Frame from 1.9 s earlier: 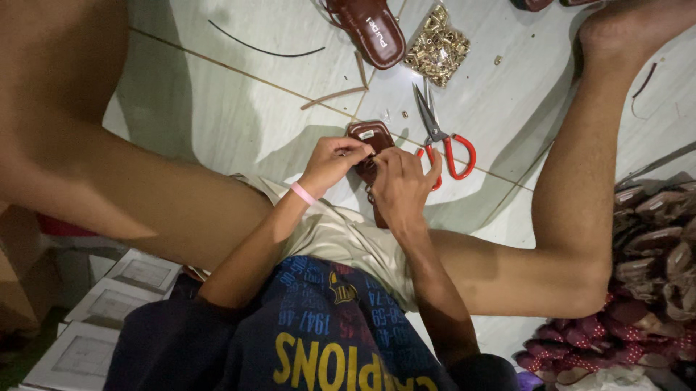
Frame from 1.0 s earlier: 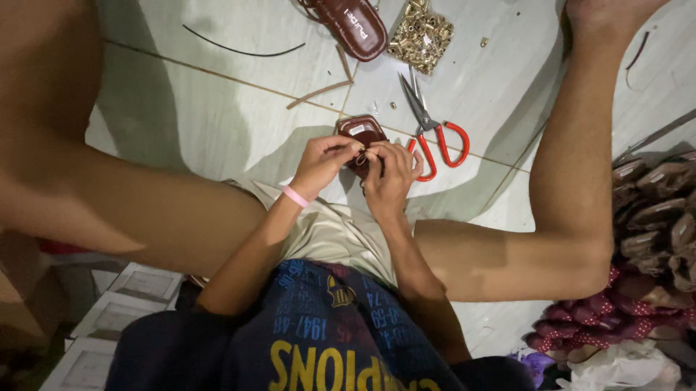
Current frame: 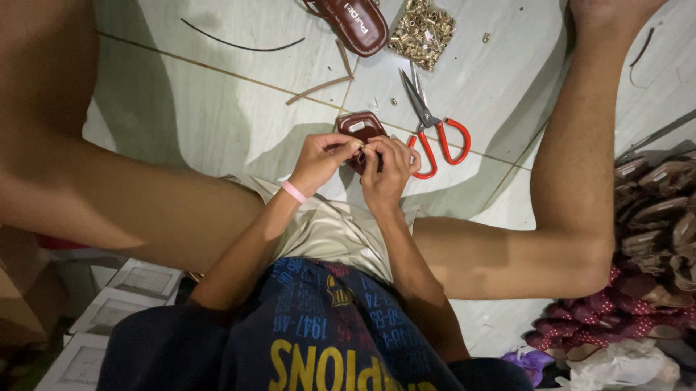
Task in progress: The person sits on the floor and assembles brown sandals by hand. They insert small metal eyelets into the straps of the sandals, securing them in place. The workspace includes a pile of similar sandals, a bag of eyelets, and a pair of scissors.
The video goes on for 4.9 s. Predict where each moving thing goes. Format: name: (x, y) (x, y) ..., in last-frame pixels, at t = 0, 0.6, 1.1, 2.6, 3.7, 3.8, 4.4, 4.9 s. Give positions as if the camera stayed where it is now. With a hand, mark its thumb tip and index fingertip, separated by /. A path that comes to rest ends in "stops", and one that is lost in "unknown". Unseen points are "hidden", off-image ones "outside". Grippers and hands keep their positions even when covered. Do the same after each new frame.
brown strappy sandal: (368, 157) (368, 157) (370, 162) (364, 170) (363, 167) (365, 165) (351, 158) (354, 154)
left hand: (354, 145)/(358, 144) (352, 142)/(355, 140) (349, 142)/(353, 138) (345, 145)/(346, 141) (350, 141)/(348, 138) (351, 139)/(348, 136) (322, 119)/(322, 119) (328, 119)/(326, 117)
right hand: (368, 147)/(371, 146) (360, 159)/(369, 145) (386, 160)/(395, 147) (357, 152)/(359, 150) (360, 153)/(361, 145) (361, 151)/(364, 144) (333, 128)/(339, 122) (345, 125)/(345, 120)

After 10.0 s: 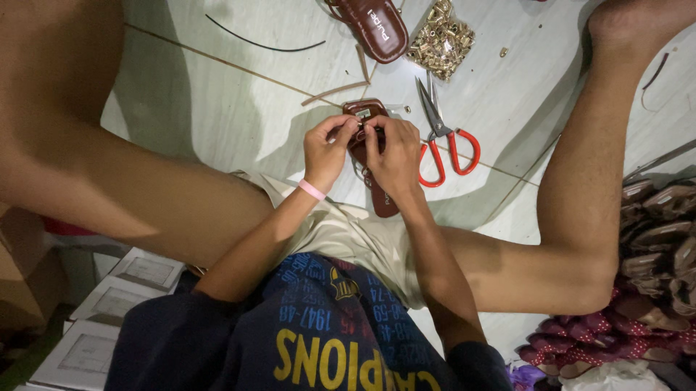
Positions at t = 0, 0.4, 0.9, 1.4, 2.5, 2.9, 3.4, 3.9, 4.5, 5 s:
brown strappy sandal: (374, 159) (375, 158) (376, 160) (378, 163) (378, 165) (377, 165) (379, 165) (378, 165) (376, 166) (382, 182)
left hand: (354, 123)/(356, 120) (356, 124)/(357, 120) (359, 128)/(361, 124) (363, 130)/(364, 127) (361, 134)/(362, 131) (364, 130)/(359, 131) (363, 131)/(363, 130) (360, 132)/(363, 132) (342, 118)/(346, 114) (328, 98)/(335, 97)
right hand: (368, 128)/(373, 123) (368, 128)/(373, 124) (369, 133)/(372, 132) (374, 139)/(376, 131) (372, 141)/(378, 137) (369, 141)/(374, 127) (372, 141)/(378, 132) (374, 139)/(376, 133) (371, 155)/(383, 129) (378, 186)/(382, 171)

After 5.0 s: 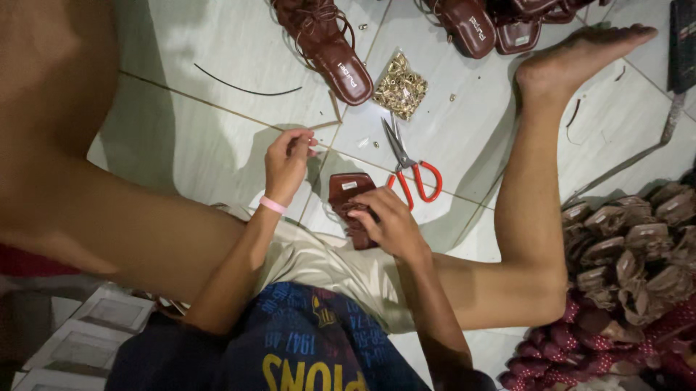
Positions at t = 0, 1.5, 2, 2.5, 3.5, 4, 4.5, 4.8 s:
brown strappy sandal: hidden outside outside outside (339, 136) (329, 127) stops
left hand: (306, 135)/(312, 135) (338, 120)/(336, 117) (340, 123)/(335, 119) (337, 124)/(333, 122) (272, 107)/(270, 100) (314, 141)/(314, 133) (318, 139)/(319, 132) (321, 140)/(321, 130)
right hand: (354, 214)/(358, 200) outside outside outside (368, 171)/(365, 156) (353, 159)/(357, 146) (336, 145)/(338, 135) (337, 147)/(337, 139)

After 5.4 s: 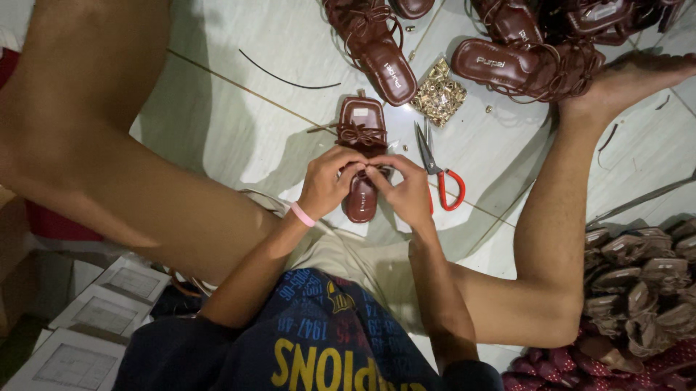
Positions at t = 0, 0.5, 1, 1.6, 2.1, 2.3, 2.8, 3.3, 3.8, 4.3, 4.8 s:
brown strappy sandal: (361, 157) (353, 166) stops
left hand: (358, 164)/(362, 159) (345, 180)/(346, 176) (343, 179)/(346, 175) (344, 184)/(346, 174) (341, 180)/(344, 174) (343, 182)/(345, 176) (344, 184)/(345, 178) (344, 183)/(347, 176) (344, 182)/(348, 177) (349, 186)/(349, 172) (347, 183)/(346, 181)
right hand: (369, 173)/(372, 164) (354, 190)/(356, 179) (352, 186)/(355, 180) (356, 187)/(361, 183) stops

